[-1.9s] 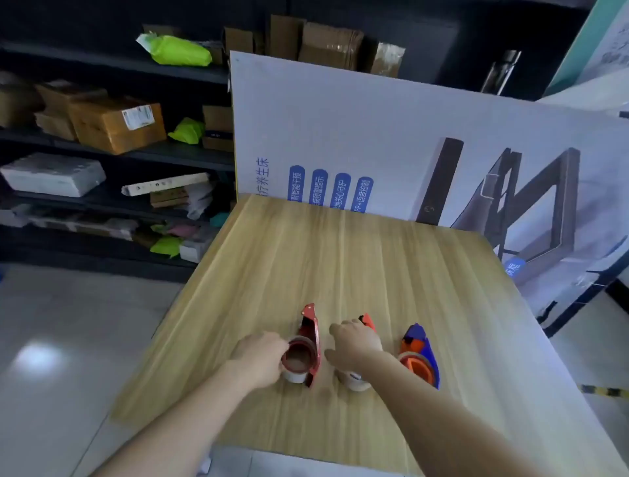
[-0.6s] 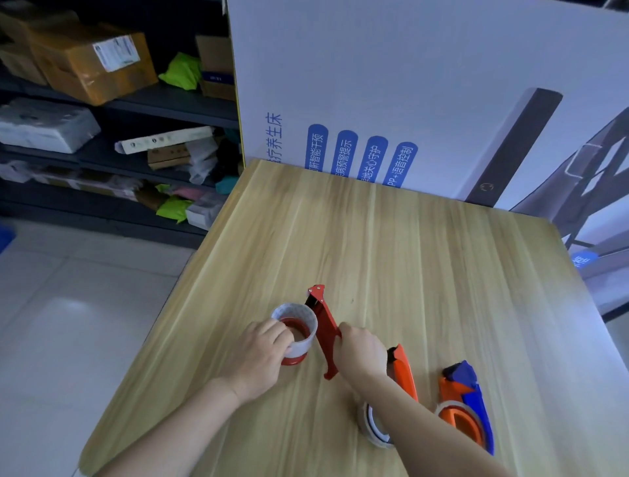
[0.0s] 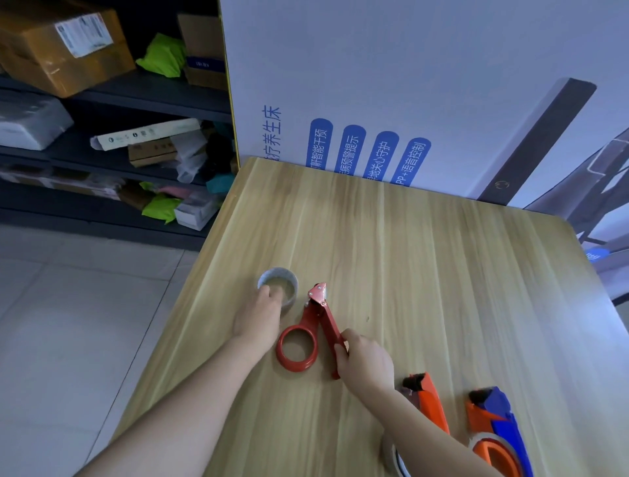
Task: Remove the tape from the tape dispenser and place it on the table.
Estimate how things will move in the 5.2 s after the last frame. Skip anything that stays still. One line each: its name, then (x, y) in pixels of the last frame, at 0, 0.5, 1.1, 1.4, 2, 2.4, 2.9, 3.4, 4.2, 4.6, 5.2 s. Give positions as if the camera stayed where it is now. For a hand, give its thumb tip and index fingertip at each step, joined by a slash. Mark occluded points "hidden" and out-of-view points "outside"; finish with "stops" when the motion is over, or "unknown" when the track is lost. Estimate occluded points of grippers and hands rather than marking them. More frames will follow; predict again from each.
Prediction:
red tape dispenser: (313, 330) (310, 322) (318, 328) (323, 379) (313, 417) stops
orange and grey tape dispenser: (423, 408) (423, 408) (424, 443) (413, 427) (417, 419) (422, 402) (408, 383) (425, 386) (420, 377) (418, 362) (419, 356)
whitish tape roll with blue-patterned core: (277, 287) (283, 257) stops
clear tape roll with pale core: (395, 457) (395, 457) (410, 453) (401, 445) (406, 442) (418, 431) (429, 420) (449, 436) (449, 444) (433, 433) (445, 437)
left hand: (272, 309)/(275, 294) (266, 294)/(285, 260) (333, 361)/(321, 301) (347, 430)/(330, 355) outside/(410, 453) (429, 441)/(426, 447) (462, 441)/(408, 382) (473, 424)/(422, 401) (493, 466)/(441, 375) (436, 460)/(434, 372) (463, 460)/(432, 363)
right hand: (339, 341)/(341, 341) (332, 332)/(335, 334) (409, 376)/(405, 366) (437, 428)/(428, 399) (444, 462)/(445, 439) (441, 430)/(435, 435) (447, 403)/(426, 397) (469, 420)/(442, 411) (478, 377)/(460, 374) (462, 395)/(449, 385) (452, 385)/(450, 365)

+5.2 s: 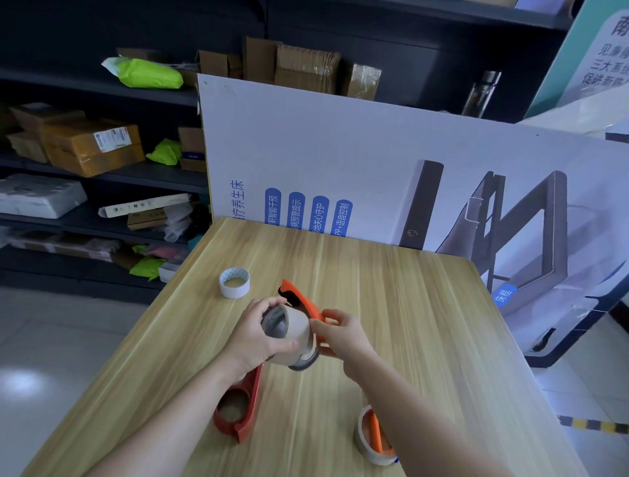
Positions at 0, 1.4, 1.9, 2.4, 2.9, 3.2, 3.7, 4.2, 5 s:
orange and grey tape dispenser: (303, 320) (318, 395) (316, 405) stops
blue and orange tape dispenser: (378, 434) (378, 434) (378, 434) (378, 434) (378, 434) (378, 434) (378, 434) (384, 418) (387, 429)
clear tape roll with pale core: (287, 334) (293, 370) (302, 384) (311, 320) (302, 300) (307, 290) stops
clear tape roll with red core: (374, 437) (374, 437) (374, 437) (374, 437) (374, 437) (374, 437) (374, 437) (381, 442) (383, 417)
left hand: (300, 352)/(293, 304) (306, 372)/(285, 340) (319, 390)/(300, 354) (305, 332)/(307, 332) (296, 301)/(299, 304) (292, 300)/(302, 294) (360, 351)/(359, 344) (403, 470)/(391, 447) (376, 419)/(380, 433)
right hand: (310, 323)/(316, 317) (321, 380)/(339, 376) (323, 383)/(331, 383) (321, 315)/(325, 324) (315, 305)/(310, 307) (321, 302)/(322, 295) (376, 346)/(375, 338) (413, 441)/(406, 439) (428, 436)/(424, 441)

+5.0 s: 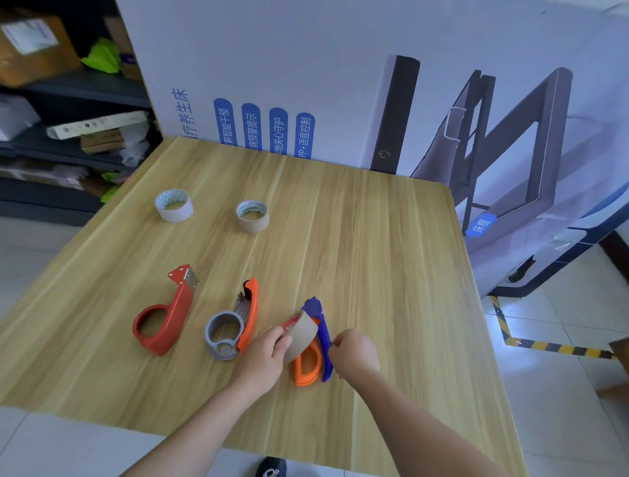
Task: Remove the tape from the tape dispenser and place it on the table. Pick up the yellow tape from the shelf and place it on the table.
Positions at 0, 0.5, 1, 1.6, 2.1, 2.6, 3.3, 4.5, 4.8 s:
clear tape roll with red core: (299, 336) (293, 305) (300, 242) (301, 225) (300, 224) (300, 224) (300, 224) hidden hidden
left hand: (287, 338)/(285, 350) (297, 315)/(294, 318) (288, 252)/(294, 226) (269, 235)/(291, 214) (255, 237)/(271, 224) (187, 257)/(193, 248) outside outside outside
right hand: (342, 354)/(335, 359) (315, 315)/(302, 284) (310, 249)/(308, 244) (309, 237)/(313, 224) (305, 254)/(315, 241) (271, 272)/(280, 248) outside outside outside

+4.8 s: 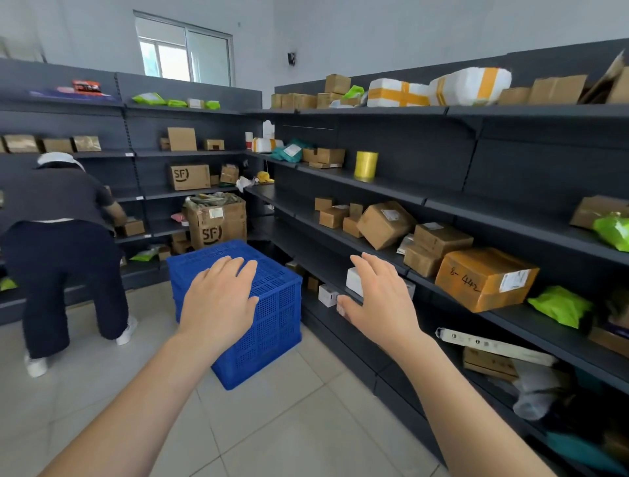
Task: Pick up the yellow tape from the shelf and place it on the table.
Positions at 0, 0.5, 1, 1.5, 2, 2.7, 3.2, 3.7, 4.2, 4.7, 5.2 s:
yellow tape roll: (367, 156) (367, 156) (367, 156) (367, 156) (367, 156) (366, 156) (367, 157) (361, 159) (355, 168) (355, 176) (371, 203)
stack of yellow tape rolls: (366, 169) (366, 169) (366, 169) (366, 169) (366, 169) (364, 168) (364, 171) (362, 161) (358, 162) (365, 169) (391, 201)
left hand: (259, 291)/(254, 252) (259, 236)/(258, 214) (298, 210)/(298, 194) (328, 184)/(328, 172) (341, 166)/(342, 156) (360, 143)/(357, 153) (361, 148)/(362, 157) (353, 145)/(359, 152) (346, 149)/(354, 157) (348, 160)/(356, 157) (366, 180)/(384, 183)
right hand: (339, 291)/(351, 250) (324, 228)/(336, 201) (345, 206)/(354, 188) (360, 184)/(365, 170) (364, 167)/(371, 156) (374, 146)/(378, 157) (372, 151)/(374, 162) (370, 151)/(364, 155) (362, 152)/(361, 156) (362, 161)/(370, 161) (375, 183)/(397, 193)

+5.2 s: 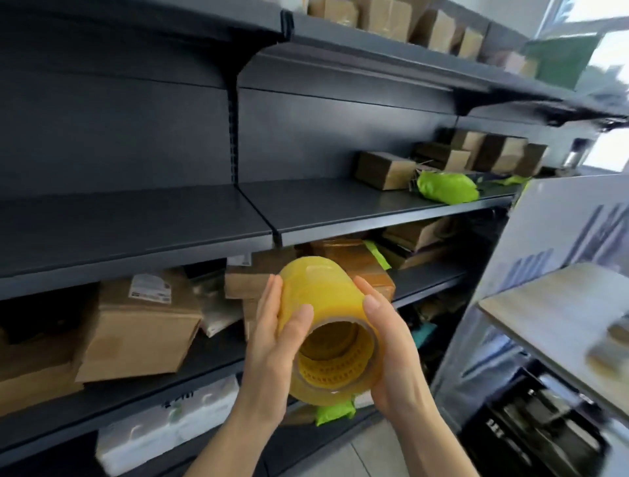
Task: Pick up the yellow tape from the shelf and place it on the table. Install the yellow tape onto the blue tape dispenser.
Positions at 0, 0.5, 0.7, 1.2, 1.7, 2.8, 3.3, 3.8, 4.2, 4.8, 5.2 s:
yellow tape roll: (332, 354) (603, 445) outside outside outside outside outside outside outside outside outside
stack of yellow tape rolls: (319, 295) (599, 397) outside outside outside outside outside outside outside outside outside
left hand: (311, 314)/(281, 266) (622, 405)/(539, 337) outside/(623, 359) outside outside outside outside outside outside outside outside
right hand: (358, 304)/(348, 275) outside/(597, 391) outside outside outside outside outside outside outside outside outside

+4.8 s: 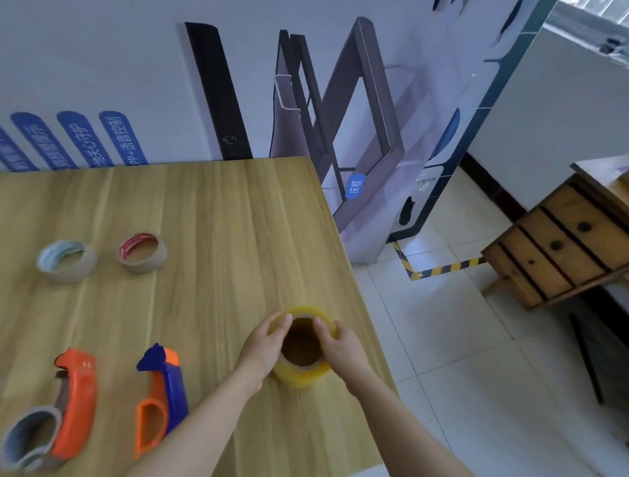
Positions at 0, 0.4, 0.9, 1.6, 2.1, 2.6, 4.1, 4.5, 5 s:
yellow tape roll: (303, 341) (302, 328) (248, 298) (94, 350) outside outside outside outside outside
left hand: (291, 312)/(284, 308) (289, 306)/(286, 290) (220, 279)/(203, 240) (63, 321)/(42, 259) outside outside outside outside outside
right hand: (318, 314)/(322, 323) (320, 302)/(328, 325) (263, 284)/(263, 277) (76, 337)/(74, 356) outside outside outside outside outside

